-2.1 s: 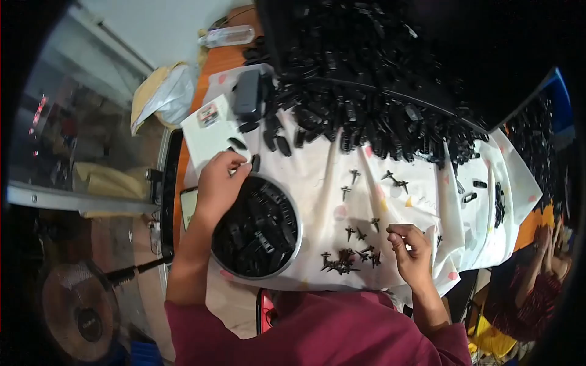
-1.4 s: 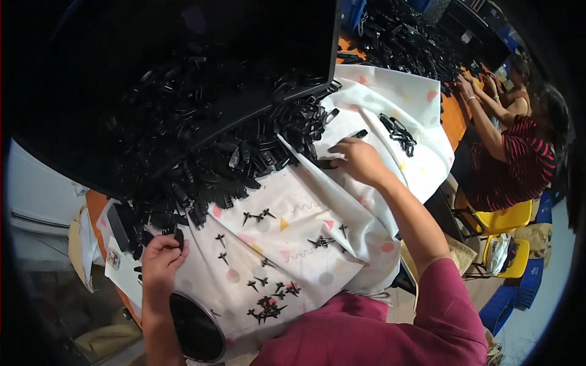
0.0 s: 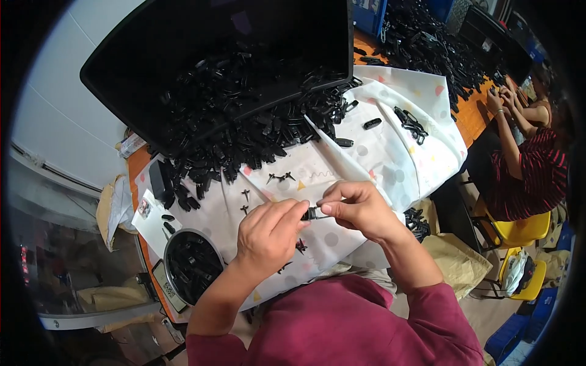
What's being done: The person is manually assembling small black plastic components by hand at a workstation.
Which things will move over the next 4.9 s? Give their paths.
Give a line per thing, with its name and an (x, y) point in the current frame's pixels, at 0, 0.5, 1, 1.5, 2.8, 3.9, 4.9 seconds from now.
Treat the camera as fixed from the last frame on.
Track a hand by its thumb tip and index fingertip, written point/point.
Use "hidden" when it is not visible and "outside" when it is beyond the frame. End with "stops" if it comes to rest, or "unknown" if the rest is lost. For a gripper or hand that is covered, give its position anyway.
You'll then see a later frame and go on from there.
black plastic clip: (310, 213) (323, 200) hidden hidden hidden hidden hidden
black plastic clip: hidden hidden hidden (328, 140) (324, 164) (326, 157) (312, 182)
left hand: (302, 220)/(304, 203) (308, 195)/(316, 187) (340, 149)/(338, 144) (334, 156)/(332, 143) (304, 182)/(302, 154) (288, 141)/(280, 144) (303, 197)/(305, 170)
right hand: (324, 206)/(324, 208) (326, 213)/(327, 201) (360, 113)/(353, 107) (342, 145)/(338, 138) (339, 160)/(334, 161) (321, 162)/(324, 148) (331, 177)/(324, 172)

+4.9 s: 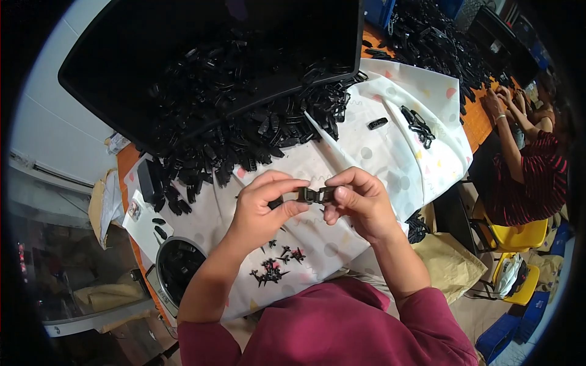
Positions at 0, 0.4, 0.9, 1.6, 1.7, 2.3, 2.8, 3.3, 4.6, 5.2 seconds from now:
black plastic clip: hidden hidden hidden hidden hidden (304, 163) (314, 179) (319, 179) (241, 263) hidden
black plastic loop piece: hidden hidden hidden hidden (342, 104) (334, 142) (338, 170) (336, 182) hidden hidden
left hand: (304, 211)/(307, 181) (312, 209)/(310, 187) (318, 198)/(314, 179) (286, 148)/(281, 146) (290, 150)/(285, 146) (311, 164)/(310, 153) (318, 179)/(315, 170) (317, 187)/(313, 174) (227, 275)/(233, 255) (179, 266)/(176, 259)
right hand: (336, 191)/(329, 184) (341, 189)/(332, 186) (325, 199)/(328, 188) (347, 114)/(347, 110) (343, 111)/(343, 105) (339, 146)/(337, 137) (337, 178)/(327, 157) (341, 188)/(335, 167) (252, 276)/(249, 257) (264, 258)/(260, 236)

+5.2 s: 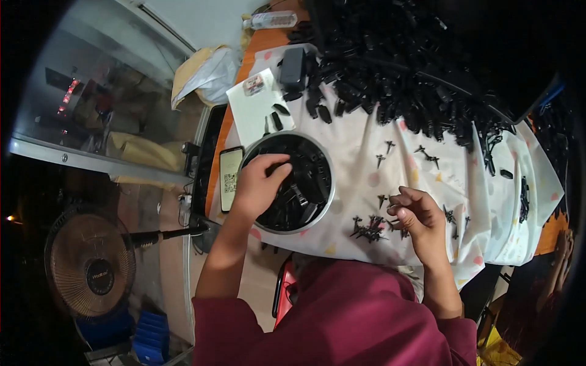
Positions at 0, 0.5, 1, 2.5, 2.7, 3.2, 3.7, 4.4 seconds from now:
round metal bowl: (288, 181) (283, 184) (285, 182) (393, 285) (385, 276) (402, 291) (310, 213) (362, 190)
left hand: (288, 164)/(284, 155) (265, 148)/(260, 141) (228, 192)/(226, 183) (344, 302)/(347, 300) (346, 301)/(354, 298) (350, 299)/(354, 294) (348, 294)/(355, 286) (419, 95)/(407, 71)
right hand: (398, 212)/(401, 190) (347, 180)/(345, 172) (332, 169)/(328, 163) (432, 284)/(431, 283) (430, 277)/(431, 281) (446, 278)/(449, 284) (365, 194)/(368, 179) (481, 116)/(484, 120)

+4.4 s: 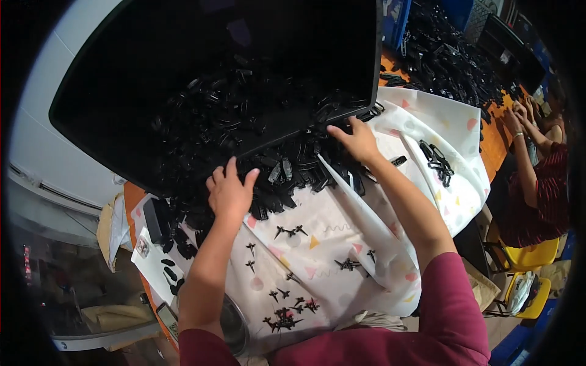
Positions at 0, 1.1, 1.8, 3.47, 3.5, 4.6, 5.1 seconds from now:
black plastic clip: hidden hidden hidden (374, 211) (374, 211) (335, 287) (345, 283)
left hand: (255, 173)/(233, 158) (296, 238)/(288, 221) (309, 293)/(305, 268) (309, 224)/(308, 222) (312, 225)/(308, 223) (333, 297)/(329, 278) (334, 287)/(335, 262)
right hand: (334, 130)/(345, 125) (363, 218)/(360, 199) (332, 294)/(328, 284) (378, 219)/(381, 197) (375, 225)/(377, 198) (362, 290)/(355, 284) (346, 293)/(349, 276)

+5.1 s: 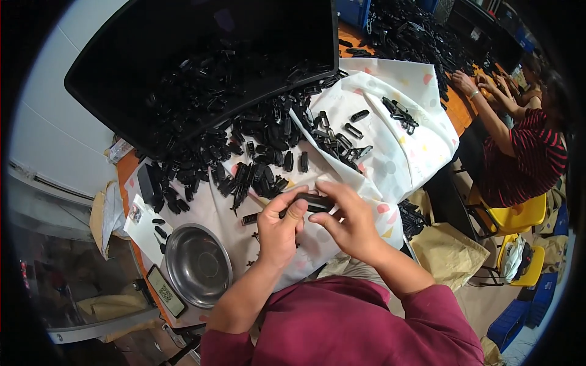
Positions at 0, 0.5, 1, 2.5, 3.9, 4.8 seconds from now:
black plastic clip: (314, 202) (254, 194) hidden hidden hidden hidden
black plastic clip: hidden hidden (280, 179) (314, 198) hidden hidden
black plastic clip: hidden hidden hidden hidden (298, 187) (320, 196)
left hand: (303, 203)/(303, 186) (256, 176)/(252, 167) (284, 188)/(272, 183) (309, 200)/(309, 186) (300, 195)/(298, 179) (311, 197)/(314, 184)
right hand: (317, 215)/(316, 194) (333, 149)/(344, 146) (345, 136)/(356, 135) (322, 208)/(321, 189) (310, 186)/(302, 170) (325, 205)/(324, 191)

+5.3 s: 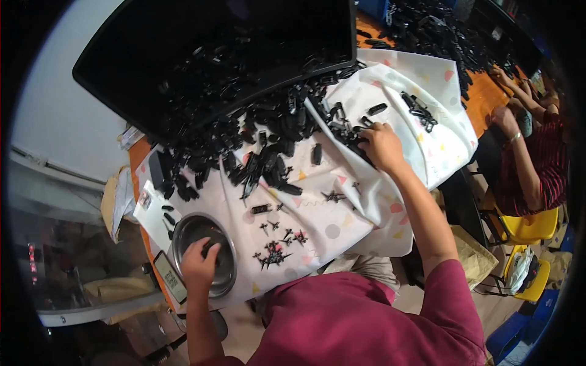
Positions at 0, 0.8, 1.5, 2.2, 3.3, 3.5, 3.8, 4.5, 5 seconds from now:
black plastic clip: hidden (316, 184) (314, 197) (328, 207) hidden hidden hidden hidden hidden
black plastic clip: hidden hidden hidden hidden (258, 156) (272, 164) (305, 180) (311, 196) (324, 199)
black plastic loop piece: hidden hidden hidden hidden (349, 120) (343, 136) (319, 177) (324, 195) hidden
left hand: (215, 247)/(206, 239) (303, 183)/(309, 173) (311, 209)/(308, 186) (316, 210)/(322, 195) (265, 170)/(258, 169) (274, 167)/(272, 159) (299, 191)/(302, 167) (309, 203)/(308, 184) (309, 196)/(315, 188)
right hand: (363, 146)/(364, 137) (336, 189)/(332, 181) (335, 208)/(329, 190) (332, 220)/(331, 200) (347, 131)/(352, 120) (328, 148)/(332, 124) (323, 172)/(317, 164) (329, 191)/(329, 192) (321, 206)/(323, 192)

